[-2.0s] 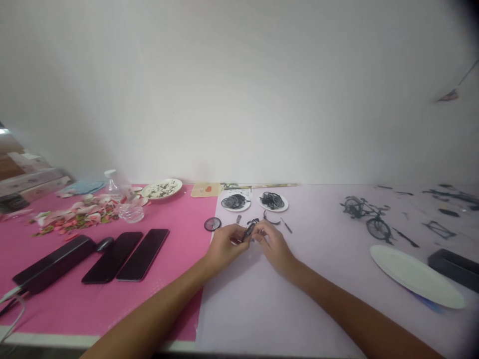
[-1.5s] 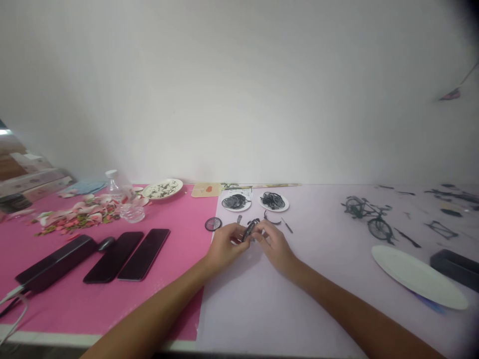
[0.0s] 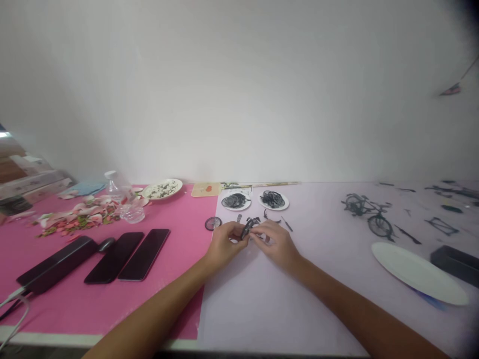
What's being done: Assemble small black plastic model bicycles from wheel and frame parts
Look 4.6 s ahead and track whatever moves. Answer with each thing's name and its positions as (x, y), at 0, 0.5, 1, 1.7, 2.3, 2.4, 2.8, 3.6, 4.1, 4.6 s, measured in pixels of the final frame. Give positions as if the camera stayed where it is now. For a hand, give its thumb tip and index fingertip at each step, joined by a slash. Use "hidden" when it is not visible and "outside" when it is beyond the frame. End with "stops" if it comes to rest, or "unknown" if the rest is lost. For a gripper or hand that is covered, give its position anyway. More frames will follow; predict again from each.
right hand: (254, 234)/(250, 233) (254, 233)/(249, 232) (255, 233)/(250, 232) (254, 233)/(251, 232) (254, 233)/(252, 233) (254, 233)/(252, 234) (254, 233)/(253, 234) (255, 232)/(255, 240) stops

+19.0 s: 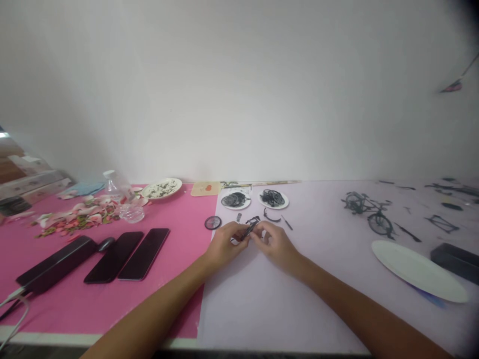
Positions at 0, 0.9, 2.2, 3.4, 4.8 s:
partly assembled black model bicycle: (247, 231) (245, 224) (243, 221) (248, 215) (247, 216)
left hand: (248, 238)/(251, 229) (244, 230)/(243, 223) (242, 222)/(239, 214) (160, 239)/(161, 243) unknown
right hand: (253, 234)/(255, 237) (253, 232)/(254, 235) (254, 227)/(252, 231) (258, 221)/(259, 229) (258, 222)/(257, 228)

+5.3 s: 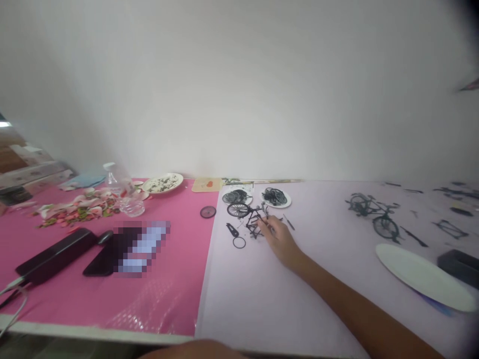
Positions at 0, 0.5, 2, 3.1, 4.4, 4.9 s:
partly assembled black model bicycle: (248, 213) hidden (240, 208) (238, 208) (236, 203) (223, 197)

